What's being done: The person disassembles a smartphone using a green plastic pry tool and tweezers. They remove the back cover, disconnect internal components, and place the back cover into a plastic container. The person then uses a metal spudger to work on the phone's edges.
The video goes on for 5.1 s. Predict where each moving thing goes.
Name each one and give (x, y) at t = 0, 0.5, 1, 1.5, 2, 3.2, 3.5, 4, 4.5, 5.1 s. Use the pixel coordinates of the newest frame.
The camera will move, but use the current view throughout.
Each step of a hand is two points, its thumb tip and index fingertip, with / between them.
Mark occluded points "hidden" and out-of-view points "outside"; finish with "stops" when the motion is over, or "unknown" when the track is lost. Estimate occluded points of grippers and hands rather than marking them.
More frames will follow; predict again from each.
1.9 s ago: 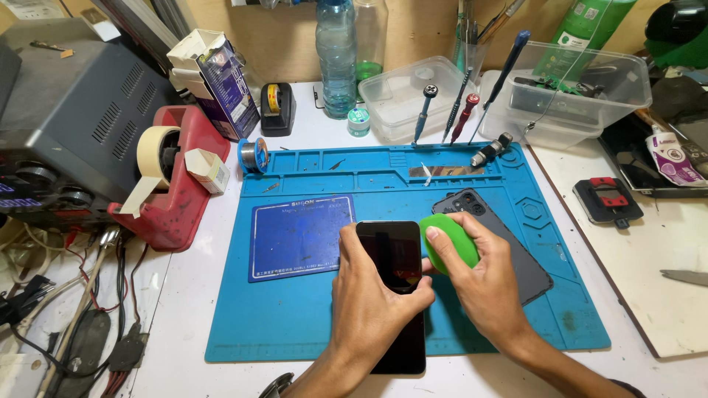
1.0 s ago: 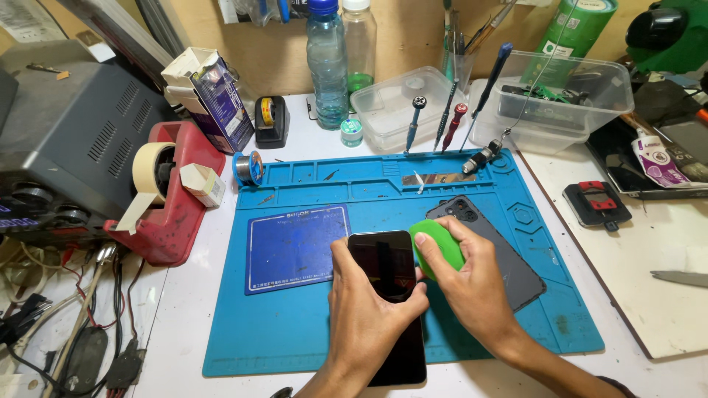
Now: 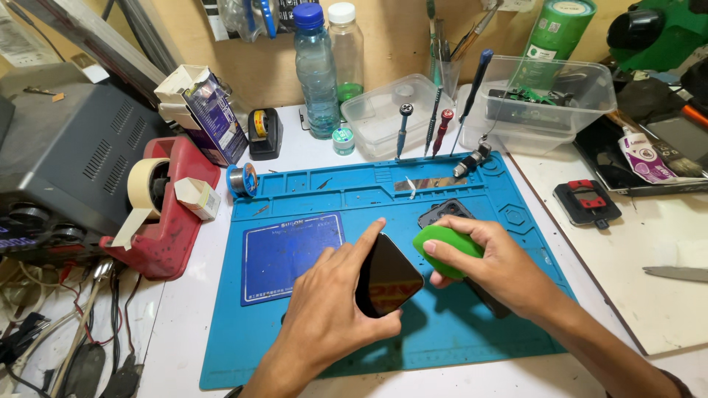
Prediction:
black smartphone: (360, 294) (351, 286) (350, 293) (352, 296) (355, 300) (357, 305) (363, 285) (330, 270) (326, 277) (345, 272)
green plastic pry tool: (446, 250) (442, 264) (435, 266) (428, 259) (429, 258) (432, 256) (443, 244) (418, 275) (410, 290) (422, 289)
left hand: (397, 316)/(382, 217) (407, 304)/(377, 241) (416, 308)/(382, 255) (417, 308)/(380, 263) (422, 313)/(384, 268) (415, 342)/(398, 261) (417, 342)/(382, 231) (266, 216)/(321, 204) (272, 220)/(325, 226) (327, 232)/(337, 224)
right hand: (426, 246)/(420, 252) (416, 256)/(414, 264) (411, 258)/(412, 269) (407, 248)/(407, 257) (407, 247)/(409, 259) (406, 267)/(414, 263) (418, 251)/(415, 238) (400, 265)/(414, 242) (389, 281)/(388, 293) (398, 281)/(407, 300)

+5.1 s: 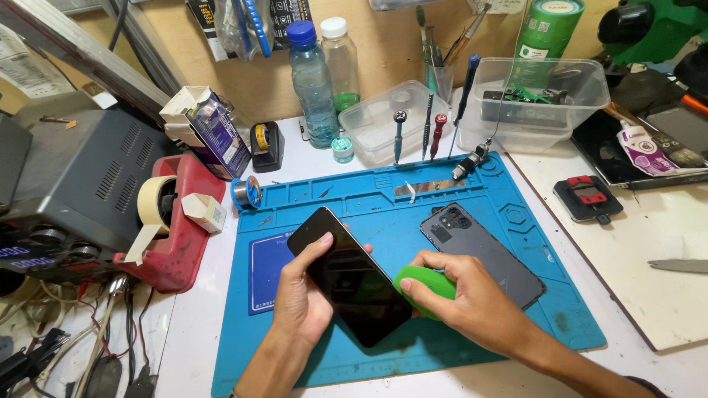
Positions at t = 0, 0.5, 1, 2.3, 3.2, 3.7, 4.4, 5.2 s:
black smartphone: (350, 275) (367, 294) (373, 296) (386, 308) (382, 305) (389, 309) (385, 318) (385, 326)
green plastic pry tool: (425, 289) (433, 270) (428, 272) (424, 249) (424, 259) (423, 246) (427, 238) (437, 242)
left hand: (330, 236)/(340, 229) (361, 250)/(361, 237) (365, 254)/(357, 238) (376, 254)/(377, 244) (370, 252)/(358, 241) (377, 256)/(380, 244) (382, 262)/(386, 254) (397, 275)/(371, 268)
right hand: (401, 282)/(411, 300) (410, 267)/(405, 263) (403, 266)/(407, 272) (404, 238)/(405, 250) (401, 249)/(409, 265) (402, 234)/(404, 251) (402, 237)/(402, 243) (415, 245)/(406, 243)

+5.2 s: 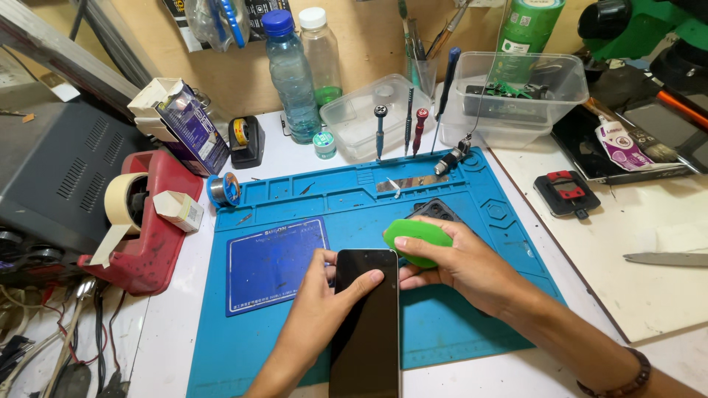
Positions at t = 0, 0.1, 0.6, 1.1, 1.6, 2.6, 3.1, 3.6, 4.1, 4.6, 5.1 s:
black smartphone: (366, 326) (363, 324) (338, 299) (333, 292) (332, 297) (337, 305) (338, 306) (323, 305) (365, 323) (368, 328) (371, 329)
green plastic pry tool: (418, 240) (417, 238) (413, 253) (422, 269) (412, 268) (398, 247) (399, 246) (410, 267) (421, 274) stops
phone midframe: hidden hidden hidden hidden hidden hidden hidden (323, 305) (365, 323) (368, 328) (371, 329)
left hand: (378, 274)/(353, 267) (396, 286)/(346, 262) (381, 317)/(357, 227) (375, 309)/(356, 242) (391, 309)/(356, 254) (396, 312)/(363, 265) (396, 321)/(366, 276) (308, 232)/(371, 248) (346, 255)/(402, 288) (354, 260)/(408, 279) (356, 261)/(409, 280)
right hand: (396, 244)/(388, 241) (393, 246)/(394, 247) (392, 251)/(393, 253) (392, 265)/(408, 273) (388, 262)/(395, 273) (375, 242)/(381, 253) (375, 249)/(378, 253) (389, 266)/(394, 264) (383, 300)/(387, 255) (386, 303)/(394, 263) (386, 303)/(399, 270)

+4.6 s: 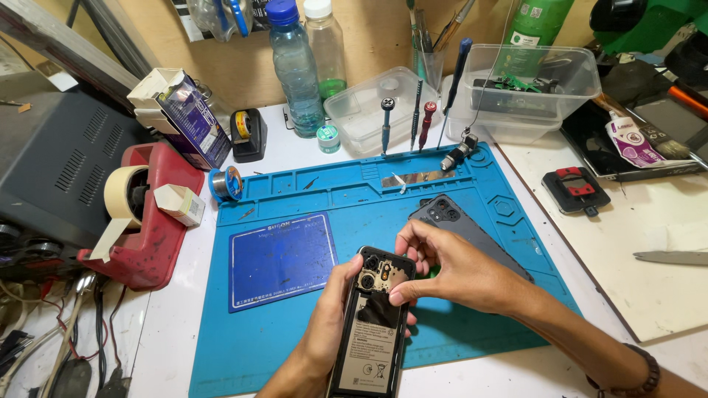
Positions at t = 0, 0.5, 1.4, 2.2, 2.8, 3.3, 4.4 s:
black smartphone: (373, 326) (375, 327) (367, 327) (377, 328) (340, 310) (329, 312) (335, 308)
phone midframe: (373, 326) (375, 327) (368, 327) (378, 329) (340, 311) (339, 302) (453, 217)
left hand: (358, 257)/(413, 277) (361, 257)/(414, 278) (373, 271)/(386, 246) (392, 295)/(384, 250) (280, 238)/(330, 231) (256, 244)/(344, 249) (269, 235)/(332, 224)
right hand: (391, 301)/(399, 260) (391, 301)/(404, 267) (398, 270)/(387, 252) (383, 277)/(391, 262) (351, 343)/(366, 268) (363, 368)/(353, 279) (481, 268)/(469, 200)

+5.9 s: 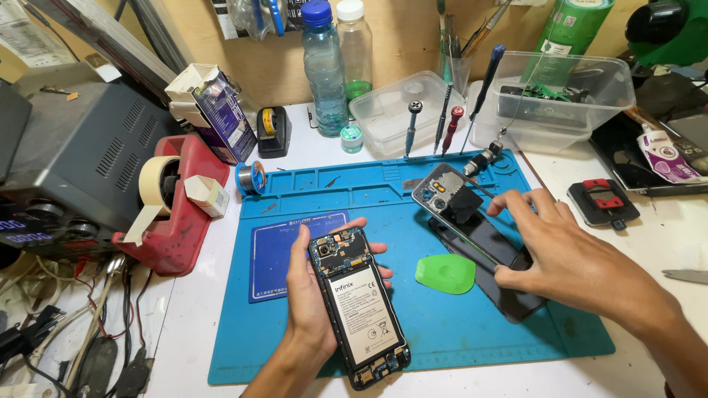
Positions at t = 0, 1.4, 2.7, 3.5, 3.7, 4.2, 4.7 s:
black smartphone: (358, 306) (382, 325) (389, 335) (338, 295) stops
phone midframe: (469, 223) (498, 224) stops
left hand: (306, 228)/(367, 221) (335, 237)/(399, 239) (344, 242)/(407, 248) (277, 233)/(327, 222) stops
right hand: (502, 272)/(492, 223) (398, 292)/(400, 285) (398, 291)/(405, 294) (395, 316)/(389, 312) (396, 321)/(388, 314) (394, 323)/(391, 317) (390, 325)/(394, 322)

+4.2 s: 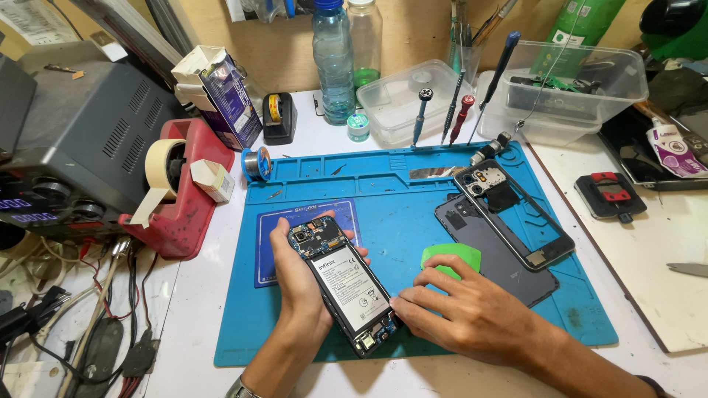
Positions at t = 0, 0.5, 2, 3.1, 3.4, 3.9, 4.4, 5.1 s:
black smartphone: (344, 285) (346, 287) (354, 287) (355, 253) (356, 255) stops
black-handled metal spudger: (452, 107) (452, 107) (452, 107) (465, 97) (502, 182) (487, 208) (444, 284) (440, 283)
left hand: (283, 221)/(332, 214) (285, 222)/(335, 215) (338, 246)/(367, 235) (333, 218)/(355, 213) (338, 217)/(357, 218) (337, 213)/(369, 221) (335, 213)/(379, 228) (339, 214)/(381, 229)
right hand: (402, 313)/(400, 306) (399, 314)/(403, 311) (469, 144)/(455, 122) (451, 113)/(461, 110) (472, 186)/(470, 173) (491, 238)/(493, 231) (443, 297)/(425, 285) (438, 296)/(422, 282)

